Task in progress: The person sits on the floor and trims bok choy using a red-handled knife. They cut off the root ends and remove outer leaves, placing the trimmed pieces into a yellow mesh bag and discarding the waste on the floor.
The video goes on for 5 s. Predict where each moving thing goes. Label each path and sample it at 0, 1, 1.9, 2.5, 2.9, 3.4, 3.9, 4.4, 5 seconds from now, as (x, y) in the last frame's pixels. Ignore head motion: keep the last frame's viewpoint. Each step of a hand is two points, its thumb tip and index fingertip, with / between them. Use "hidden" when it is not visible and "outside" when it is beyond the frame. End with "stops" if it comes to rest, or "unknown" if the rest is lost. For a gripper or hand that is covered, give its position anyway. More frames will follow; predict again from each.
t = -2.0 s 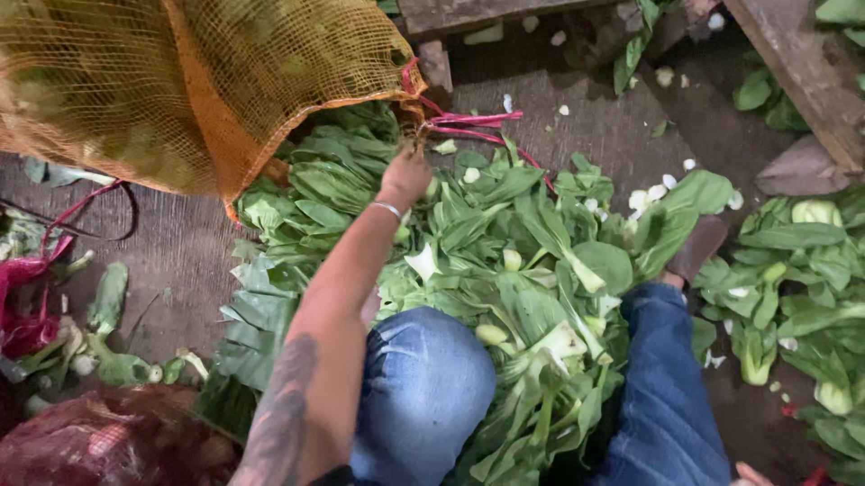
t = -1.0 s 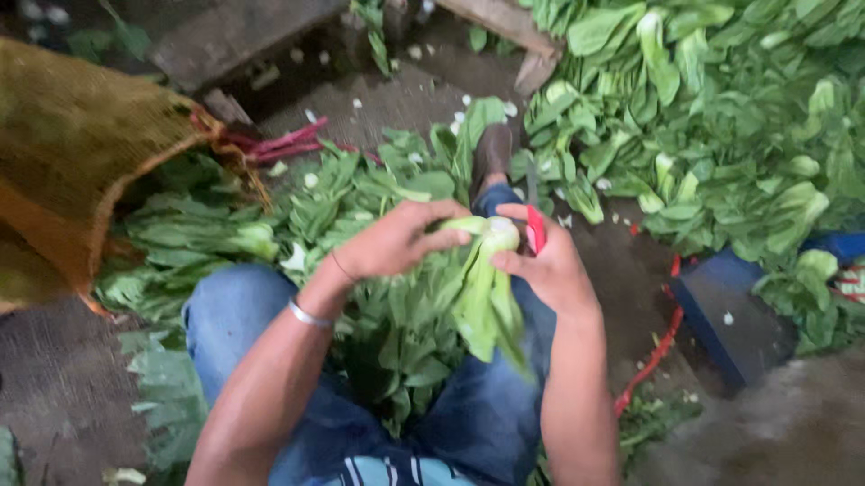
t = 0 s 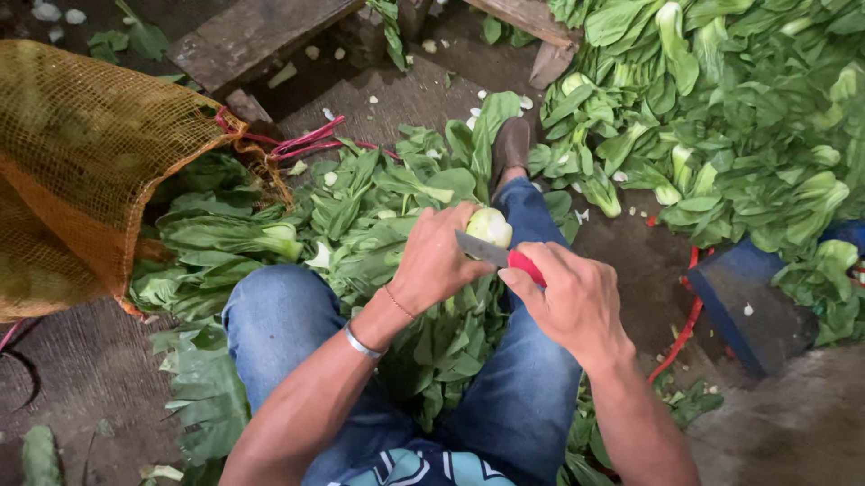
red-handled knife: (503, 257) (515, 261) (549, 260) (636, 299) (577, 296) (671, 243) (597, 215) (579, 229) (566, 202)
bok choy head: (482, 240) (474, 259) (490, 261) (502, 308) (513, 371) hidden hidden hidden hidden
large bok choy head: (243, 239) (243, 239) (243, 239) (243, 239) (243, 239) (243, 239) (243, 239) (252, 225) (499, 222)
left hand: (491, 269)/(483, 221) (486, 273)/(477, 235) (476, 267)/(448, 220) (469, 320)/(481, 297) (444, 238)/(426, 218) (301, 217)/(290, 209) (272, 250)/(265, 220) (280, 222)/(275, 196) (506, 241)/(520, 167)
right hand: (503, 271)/(520, 253) (514, 269)/(532, 260) (508, 277)/(530, 249) (601, 305)/(582, 290) (558, 298)/(559, 313) (637, 243)/(640, 221) (570, 217)/(568, 215) (552, 227)/(551, 216) (516, 228)/(536, 176)

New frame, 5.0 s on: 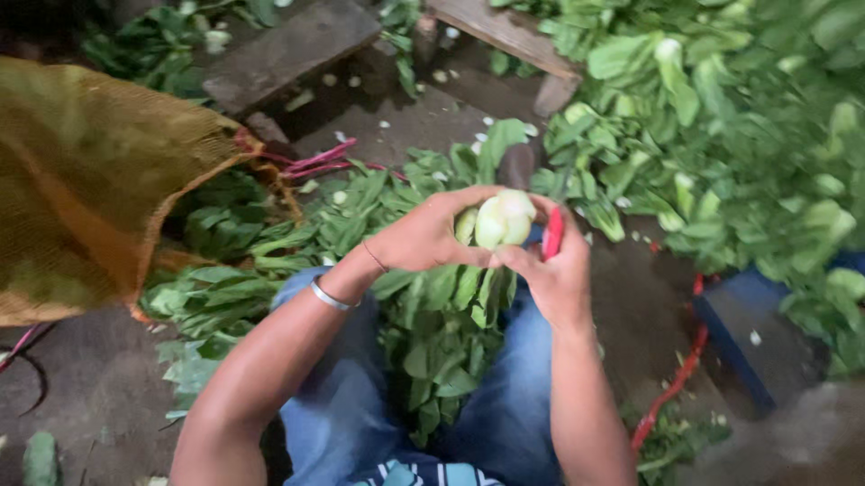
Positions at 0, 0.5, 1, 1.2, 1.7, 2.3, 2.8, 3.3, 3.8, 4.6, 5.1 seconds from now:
red-handled knife: (554, 225) (601, 231) (596, 250) (560, 267) (531, 277) (511, 291) (551, 280) (580, 227) (554, 222) (523, 286) (638, 281)
large bok choy head: (489, 243) (518, 278) (499, 262) (506, 255) (501, 260) (474, 281) (461, 294) (503, 299) (450, 306) (452, 349) (556, 253)
left hand: (496, 262)/(511, 192) (539, 226)/(554, 210) (527, 268)/(538, 214) (527, 274)/(532, 213) (520, 287)/(521, 222) (492, 308)/(488, 244) (483, 322)/(478, 266) (478, 244)/(451, 187) (469, 233)/(516, 266) (472, 286)/(481, 275) (339, 245)/(335, 223)
right hand: (506, 249)/(527, 201) (599, 229)/(560, 217) (573, 241)/(575, 233) (556, 275)/(572, 269) (524, 284)/(553, 282) (507, 297)/(545, 300) (524, 284)/(528, 275) (531, 242)/(543, 242) (527, 233)/(513, 235) (498, 304)/(504, 298) (599, 229)/(593, 224)

